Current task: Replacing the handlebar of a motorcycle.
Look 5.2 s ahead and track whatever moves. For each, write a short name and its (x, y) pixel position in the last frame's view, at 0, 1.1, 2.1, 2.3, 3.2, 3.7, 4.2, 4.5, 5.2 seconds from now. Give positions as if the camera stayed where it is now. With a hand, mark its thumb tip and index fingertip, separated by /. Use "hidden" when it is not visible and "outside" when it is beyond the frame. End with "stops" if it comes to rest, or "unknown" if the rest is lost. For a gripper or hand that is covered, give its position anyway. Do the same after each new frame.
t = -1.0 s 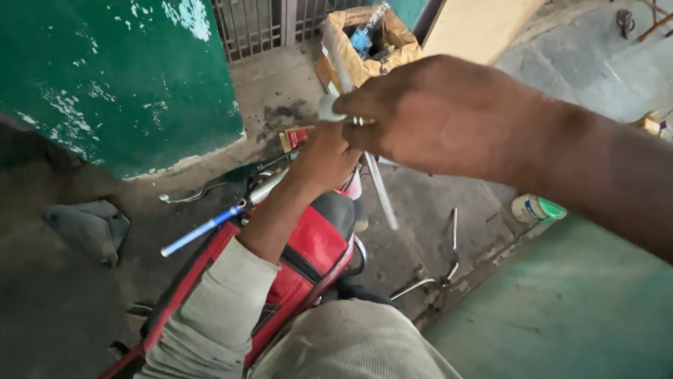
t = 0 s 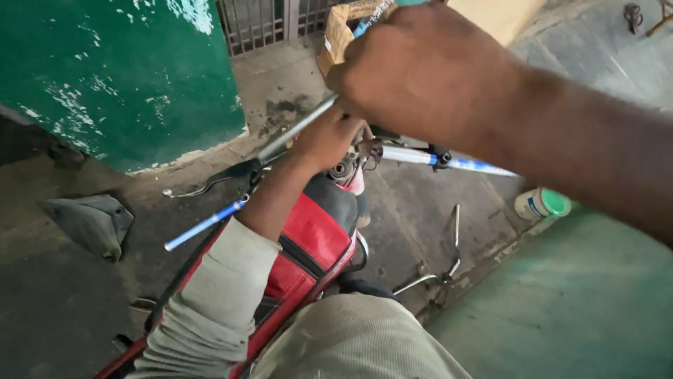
metal T-handle socket wrench: (328, 105) (358, 107) (343, 129) (322, 126) (302, 129) (167, 223) (180, 230) (183, 233) (204, 261)
blue and silver motorcycle handlebar: (342, 163) (342, 163) (342, 163) (342, 163) (342, 163) (330, 160) (331, 167) (332, 168) (330, 143)
left hand: (359, 128)/(365, 124) (373, 115)/(365, 117) (368, 116)/(359, 117) (364, 120)/(356, 104) (323, 139)/(329, 132) (175, 227)/(163, 235) (179, 237)/(171, 235) (181, 240)/(173, 234) (208, 228)/(193, 232)
right hand: (383, 102)/(362, 89) (396, 107)/(384, 91) (415, 170)/(412, 155) (382, 139)/(382, 135) (319, 130)/(321, 88) (458, 187)/(491, 158) (473, 185)/(481, 180) (474, 192)/(481, 186) (337, 240)/(343, 195)

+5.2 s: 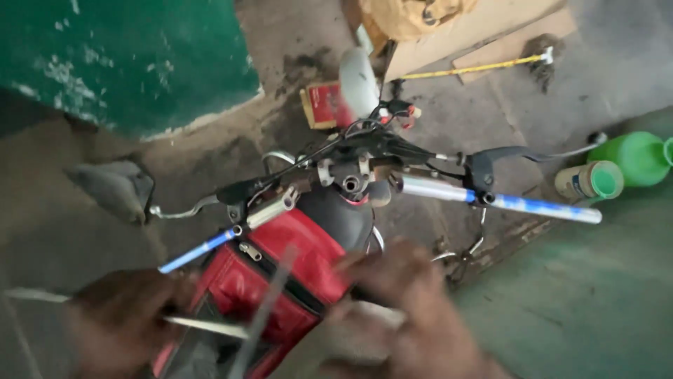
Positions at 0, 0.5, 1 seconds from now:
metal T-handle socket wrench: (195, 324) (374, 337) (373, 320)
left hand: (201, 281)/(184, 286) (418, 285)/(394, 278) (412, 257)/(402, 252)
right hand: (346, 342)/(357, 301) (364, 370)/outside (359, 367)/(349, 345)

